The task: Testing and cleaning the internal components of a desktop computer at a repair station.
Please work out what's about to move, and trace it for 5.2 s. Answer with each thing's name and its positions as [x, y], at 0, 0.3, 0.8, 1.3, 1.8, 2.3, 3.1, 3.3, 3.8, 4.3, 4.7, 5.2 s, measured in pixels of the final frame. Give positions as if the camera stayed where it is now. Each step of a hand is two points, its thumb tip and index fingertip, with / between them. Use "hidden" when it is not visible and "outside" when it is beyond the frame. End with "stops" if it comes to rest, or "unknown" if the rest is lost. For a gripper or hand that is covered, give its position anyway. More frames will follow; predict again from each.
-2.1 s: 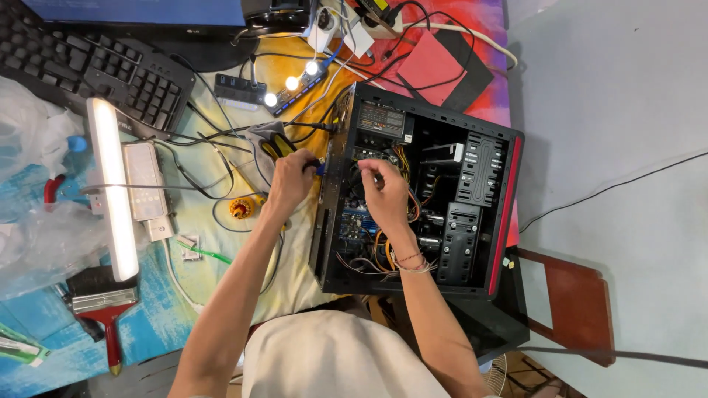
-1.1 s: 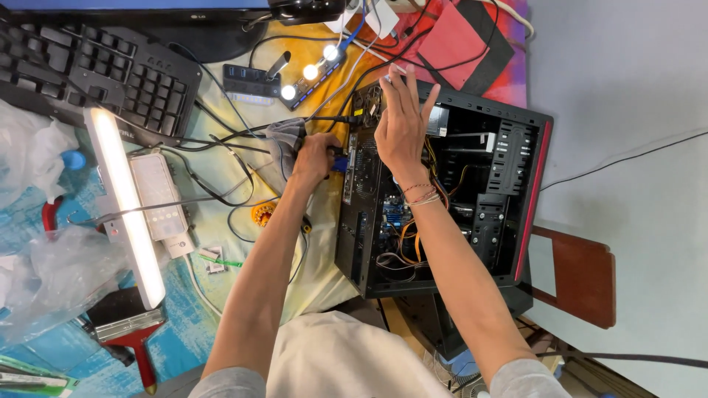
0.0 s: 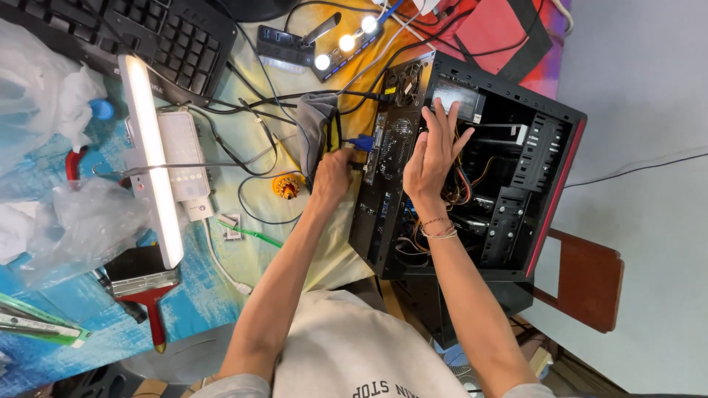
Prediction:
left hand: [347, 169]/[355, 161] [350, 165]/[358, 158] [353, 166]/[358, 161] [352, 167]/[358, 160] [355, 164]/[361, 158] [357, 168]/[363, 161] [298, 221]/[313, 213] [285, 239]/[291, 219] [241, 226]/[250, 210] [108, 128]/[111, 115] [132, 97]/[102, 75] [103, 79]/[91, 62]
right hand: [427, 134]/[421, 109] [426, 132]/[422, 111] [422, 134]/[418, 110] [417, 134]/[410, 109] [413, 132]/[404, 111] [412, 133]/[402, 112] [323, 186]/[313, 177] [308, 189]/[298, 181] [270, 177]/[269, 155] [222, 95]/[226, 76] [192, 95]/[226, 78] [170, 79]/[195, 50]

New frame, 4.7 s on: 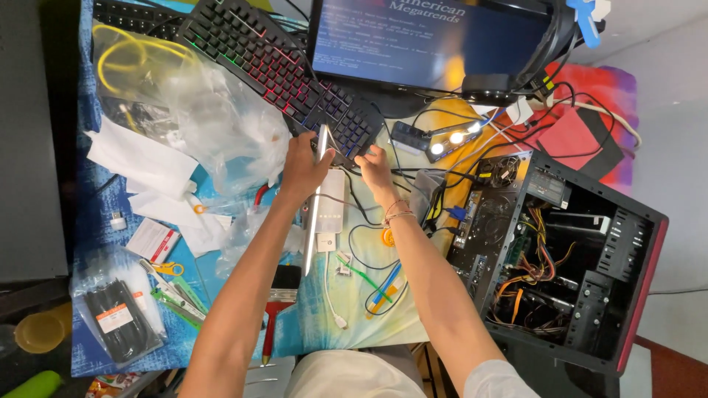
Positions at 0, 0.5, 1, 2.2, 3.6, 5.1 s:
left hand: [332, 150]/[314, 135] [321, 137]/[311, 127] [300, 111]/[291, 99] [281, 103]/[276, 94] [256, 82]/[239, 26] [247, 95]/[247, 33]
right hand: [354, 155]/[372, 148] [349, 142]/[366, 127] [320, 125]/[336, 103] [323, 122]/[328, 102] [282, 102]/[274, 61] [276, 106]/[269, 69]

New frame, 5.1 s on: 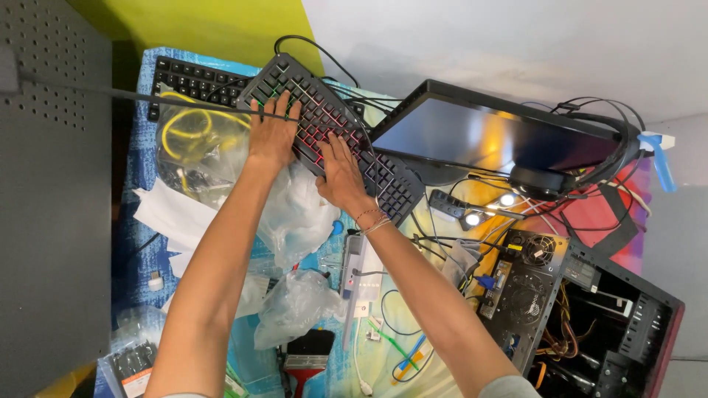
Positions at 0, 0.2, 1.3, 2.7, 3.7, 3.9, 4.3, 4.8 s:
left hand: [288, 160]/[297, 103] [321, 157]/[322, 143] [509, 391]/[506, 360] outside outside outside outside outside
right hand: [321, 180]/[318, 145] [326, 185]/[323, 157] outside/[540, 362] [468, 387]/[431, 378] outside outside outside outside

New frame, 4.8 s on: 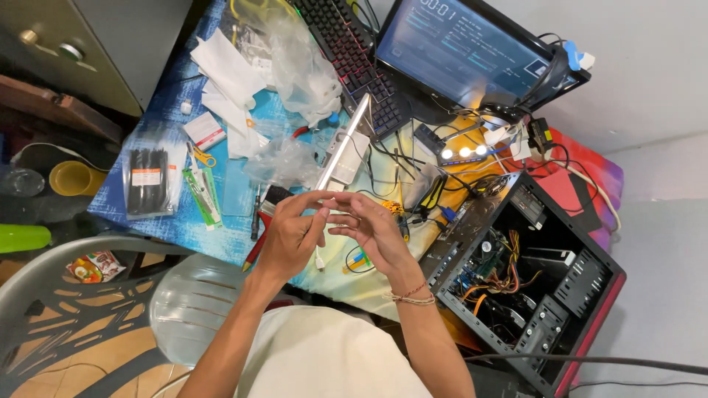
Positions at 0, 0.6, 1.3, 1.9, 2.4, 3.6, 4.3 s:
left hand: [329, 210]/[320, 248] [351, 228]/[368, 240] [378, 237]/[386, 245] [363, 277]/[380, 246] [359, 270]/[366, 245] [354, 242]/[364, 224] [374, 249]/[387, 230]
right hand: [355, 201]/[336, 195] [381, 216]/[365, 210] [424, 228]/[401, 226] [430, 241]/[411, 238] [418, 235]/[401, 232] [409, 221]/[394, 215] [430, 224]/[414, 217]

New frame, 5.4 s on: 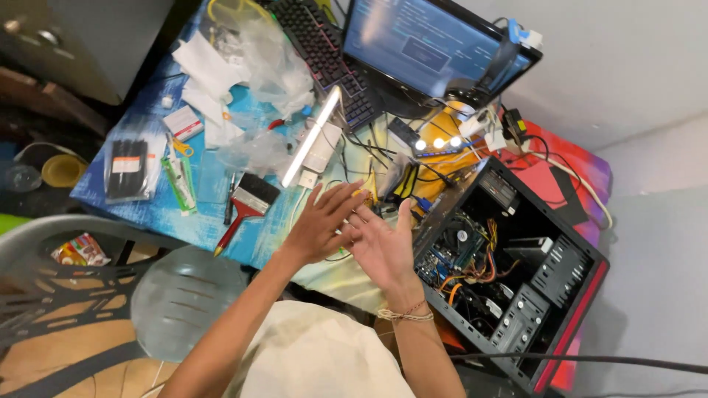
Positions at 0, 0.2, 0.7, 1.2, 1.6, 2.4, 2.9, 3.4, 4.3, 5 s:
crumpled white tissue: [291, 101] [291, 101] [291, 101] [291, 101] [291, 103] [288, 157] [339, 176] [346, 211] [321, 201] [277, 202]
left hand: [364, 231]/[367, 194] [303, 212]/[294, 182] [248, 182]/[248, 177] [238, 138]/[241, 131] [248, 125]/[253, 122] [277, 143]/[282, 119] [324, 173]/[308, 117] [336, 194]/[342, 138] [302, 184]/[292, 139] [263, 175]/[240, 137]
right hand: [415, 196]/[343, 192] [386, 169]/[331, 167] [269, 128]/[256, 134] [278, 103]/[277, 107] [275, 106]/[286, 112] [286, 144]/[289, 132] [339, 161]/[324, 170] [346, 193]/[343, 199] [316, 189]/[310, 202] [274, 186]/[274, 194]

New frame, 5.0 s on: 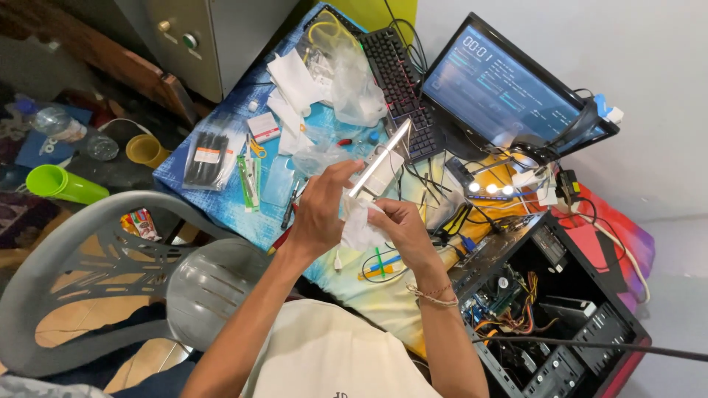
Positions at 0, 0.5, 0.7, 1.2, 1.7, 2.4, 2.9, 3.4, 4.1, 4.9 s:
crumpled white tissue: [360, 224] [405, 215] [390, 220] [366, 208] [350, 215] [345, 224] stops
left hand: [363, 200]/[361, 166] [397, 211]/[392, 164] [401, 206]/[419, 169] [370, 198]/[375, 161] [334, 212]/[343, 204] [344, 237]/[343, 216] [513, 354]/[529, 328] [483, 340]/[487, 321] [494, 328]/[486, 324] [490, 327]/[481, 323]
right hand: [366, 211]/[362, 217] [418, 196]/[394, 209] [406, 205]/[395, 231] [380, 191]/[376, 223] [361, 197]/[352, 215] [385, 245]/[371, 247] [495, 297]/[465, 277] [584, 372]/[544, 340] [549, 375]/[547, 378] [545, 373]/[544, 376]

